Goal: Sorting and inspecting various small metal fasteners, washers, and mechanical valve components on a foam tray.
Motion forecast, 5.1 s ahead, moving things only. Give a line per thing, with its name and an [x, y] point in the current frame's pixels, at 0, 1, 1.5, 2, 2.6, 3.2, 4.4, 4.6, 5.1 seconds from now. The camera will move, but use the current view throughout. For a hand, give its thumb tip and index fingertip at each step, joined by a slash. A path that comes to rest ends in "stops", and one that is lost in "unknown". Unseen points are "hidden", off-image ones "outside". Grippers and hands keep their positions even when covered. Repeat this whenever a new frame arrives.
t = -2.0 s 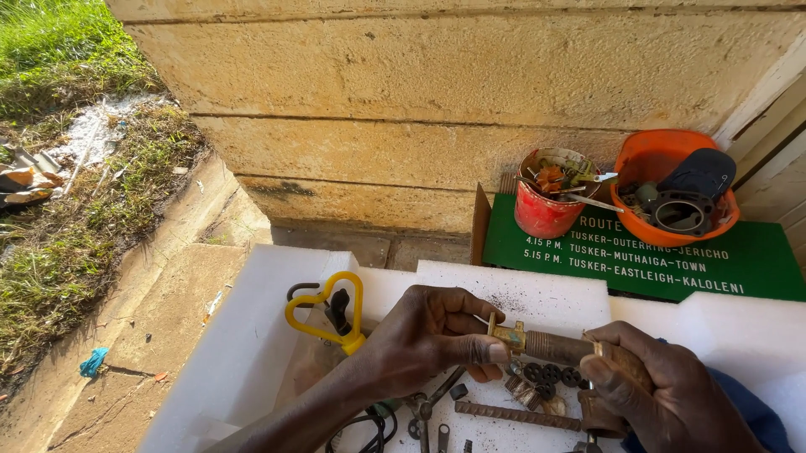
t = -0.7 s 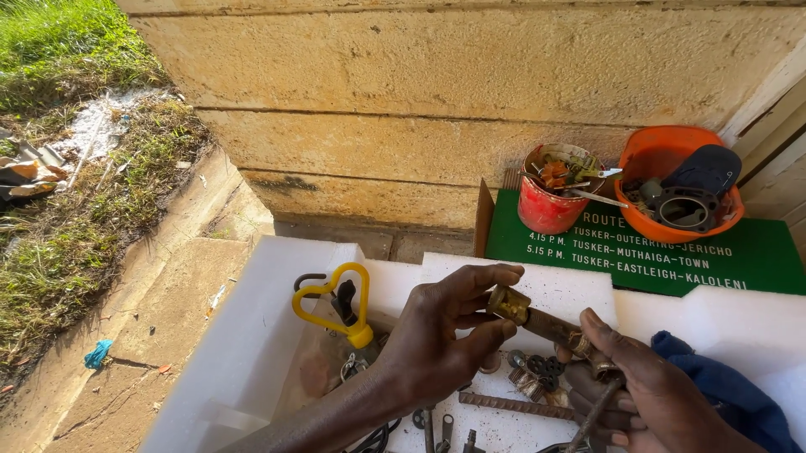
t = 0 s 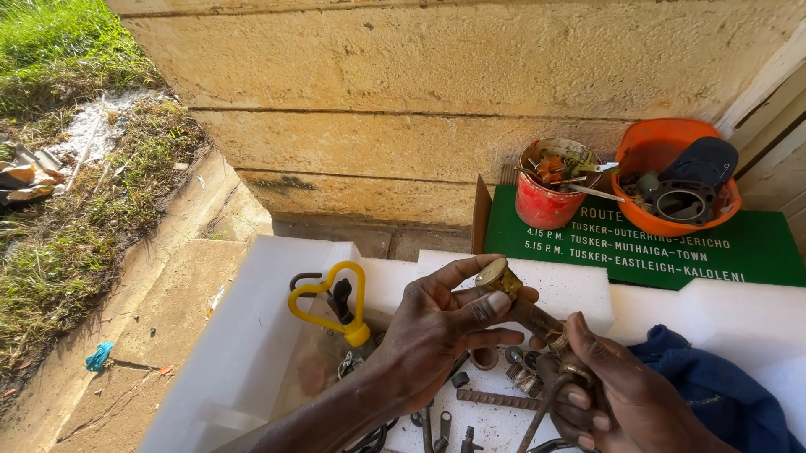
threaded brass valve body: [554, 335] [534, 346] [564, 329] [569, 339] [569, 337] [557, 333] [537, 362] [517, 343] [497, 354]
brass valve plunger with disc: [499, 279] [483, 289] [495, 295] [495, 294] [498, 302] [500, 297] [475, 301] [451, 284] [457, 284]
thin hooked metal rod: [542, 413] [523, 412] [561, 393] [565, 398] [571, 404] [556, 421] hidden hidden [561, 368]
left hand: [504, 300]/[505, 263] [490, 291]/[494, 277] [498, 304]/[506, 279] [504, 306]/[505, 278] [510, 320]/[510, 290] [507, 314]/[513, 281] [509, 312]/[500, 282] [482, 294]/[472, 266] [490, 298]/[473, 261]
right hand: [567, 315]/[569, 378] [545, 325]/[531, 372] [568, 323]/[559, 363] [550, 345]/[551, 365] [560, 343]/[564, 375] [570, 334]/[557, 371] [503, 395]/[518, 387] [513, 389]/[513, 380] [536, 375]/[525, 377]

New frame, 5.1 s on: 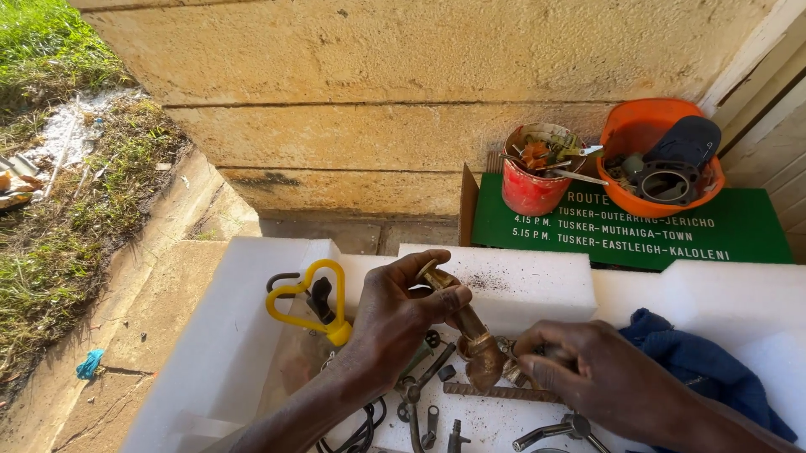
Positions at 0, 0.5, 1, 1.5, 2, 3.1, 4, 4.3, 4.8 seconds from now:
threaded brass valve body: [479, 346] [488, 333] [517, 334] [526, 324] [521, 334] [527, 321] [521, 330] [531, 332] [536, 329]
brass valve plunger with disc: [436, 277] [425, 277] [446, 297] [453, 294] [453, 293] [453, 279] [458, 279] [459, 282] [456, 286]
thin hooked metal rod: [544, 356] [501, 383] [484, 374] stops
left hand: [468, 290]/[452, 252] [461, 280]/[449, 257] [435, 259]/[468, 277] [453, 272]/[477, 271] [454, 274]/[478, 275] [473, 282]/[482, 265] [474, 294]/[491, 257] [478, 289]/[485, 265] [476, 288]/[480, 276]
right hand: [519, 365]/[509, 366] [501, 408]/[486, 321] [512, 370]/[516, 306] [521, 350]/[507, 315] [514, 363]/[515, 311] [527, 335]/[515, 346] [533, 340]/[517, 356] [517, 363]/[514, 316] [526, 352]/[513, 319]

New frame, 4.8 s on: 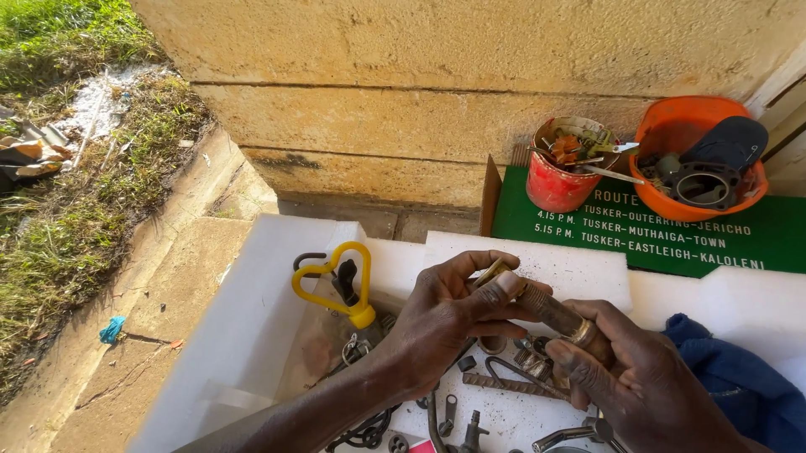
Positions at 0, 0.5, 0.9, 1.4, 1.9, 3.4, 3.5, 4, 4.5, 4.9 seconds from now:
threaded brass valve body: [573, 327] [578, 337] [565, 334] [601, 334] [521, 345] [603, 310] [603, 310] [565, 371] [516, 417] [527, 419]
brass valve plunger with disc: [499, 277] [503, 294] [505, 293] [482, 277] [465, 283] [485, 401] stops
small silver bolt: hidden hidden hidden hidden hidden [540, 313] [541, 312] [482, 281] [460, 258] [450, 258]
pale green cylinder: hidden hidden hidden [415, 357] [415, 357] [415, 357] [415, 357] [415, 357] [415, 357] [397, 354]
left hand: [516, 280]/[518, 268] [533, 315]/[523, 293] [537, 309]/[532, 309] [511, 288]/[497, 290] [492, 282]/[486, 287] [555, 335]/[568, 326] [556, 330]/[562, 326] [487, 260]/[501, 260] [471, 226]/[479, 245] [463, 226]/[470, 247]
right hand: [558, 349]/[545, 315] [559, 352]/[543, 346] [569, 340]/[539, 340] [564, 356]/[588, 361] [521, 349]/[530, 347] [557, 328]/[555, 330] [550, 332]/[557, 329] [554, 395]/[566, 383] [484, 388]/[472, 358] [459, 349]/[420, 335]

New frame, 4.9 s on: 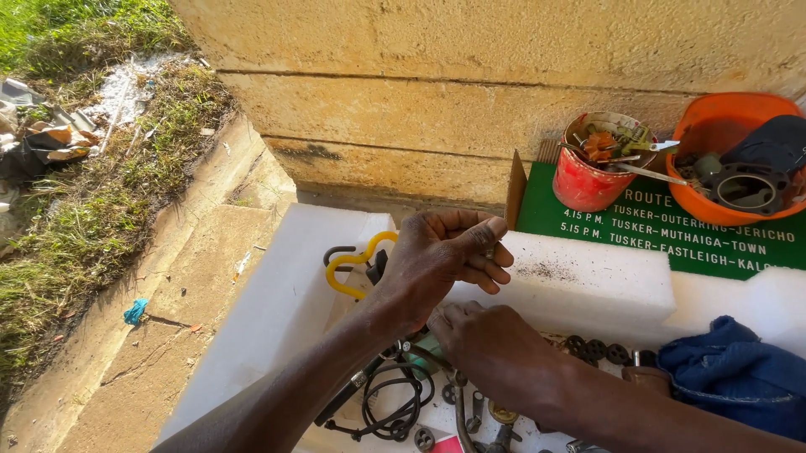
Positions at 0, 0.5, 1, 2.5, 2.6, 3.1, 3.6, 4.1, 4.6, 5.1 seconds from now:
small silver bolt: [489, 254] [488, 251] [475, 238] hidden hidden hidden hidden hidden hidden hidden
pale green cylinder: [428, 351] [586, 379] [605, 393] stops
spray nozzle with yellow heart-shaped guard: [365, 289] [365, 289] [365, 289] [497, 314] [534, 306] [659, 256] [671, 249] [639, 289] [640, 312] [633, 310]
coiled black cord: [392, 403] [392, 403] [392, 403] [412, 412] [426, 419] stops
left hand: [504, 222]/[509, 243] [505, 221]/[509, 243] [490, 208]/[495, 225] [466, 187]/[469, 185] [464, 185]/[468, 185] [539, 311]/[536, 330] [578, 356]/[562, 386] [591, 392]/[554, 402] [589, 386]/[541, 393] [576, 389]/[531, 398]
right hand: [487, 347]/[447, 332] [643, 404]/[601, 371] [531, 320]/[529, 332] [529, 376]/[533, 337] [578, 369]/[578, 322] [703, 312]/[693, 259] [688, 310]/[676, 268] [647, 350]/[637, 301] [659, 313]/[632, 321] [641, 309]/[636, 353]

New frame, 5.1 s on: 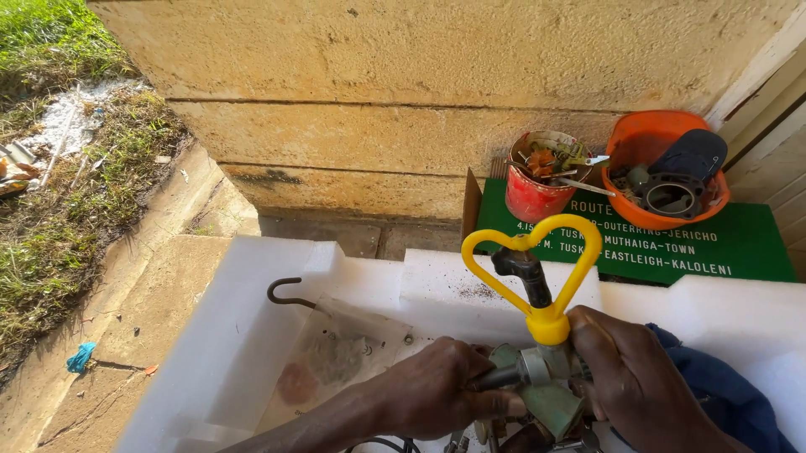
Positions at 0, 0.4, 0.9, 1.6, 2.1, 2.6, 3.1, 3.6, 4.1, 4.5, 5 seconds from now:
spray nozzle with yellow heart-shaped guard: [548, 325] [559, 352] [552, 319] [560, 347] [564, 322] [593, 390] [612, 332] [600, 362] [573, 415] [582, 353] [581, 402]
left hand: [519, 403]/[480, 416] [528, 425]/[493, 432] [514, 395]/[476, 406] [515, 399]/[484, 412] [490, 372]/[475, 369] [471, 377]/[478, 370] [468, 345]/[435, 353] [489, 420]/[470, 388] [493, 388]/[482, 392] [477, 359]/[463, 364] [474, 378]/[477, 372]
right hand: [574, 318]/[574, 361] [599, 346]/[579, 368] [583, 326]/[583, 363] [573, 342]/[580, 378] [545, 364]/[537, 361] [549, 395]/[542, 351] [562, 353]/[572, 375] [583, 383]/[548, 348] [532, 419]/[527, 370] [527, 371]/[529, 382] [534, 400]/[527, 360]

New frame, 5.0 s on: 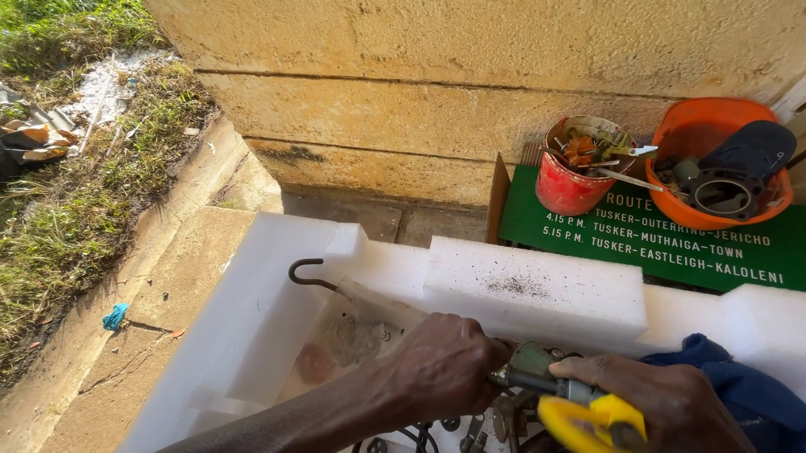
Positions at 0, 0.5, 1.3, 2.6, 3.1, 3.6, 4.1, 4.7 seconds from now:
spray nozzle with yellow heart-shaped guard: [611, 415] [610, 401] [628, 339] [622, 390] [671, 322] [692, 348] [673, 308] [626, 260]
left hand: [494, 378]/[498, 371] [497, 374]/[490, 374] [497, 344]/[480, 363] [499, 343]/[497, 339] [522, 303]/[504, 309] [549, 287]/[536, 300] [531, 268]/[524, 289] [534, 237]/[504, 251]
right hand: [558, 408]/[553, 365] [565, 404]/[550, 375] [556, 354]/[568, 384] [553, 367]/[563, 323] [589, 326]/[588, 340] [664, 350]/[623, 278] [602, 309]/[596, 287] [556, 270]/[552, 273]

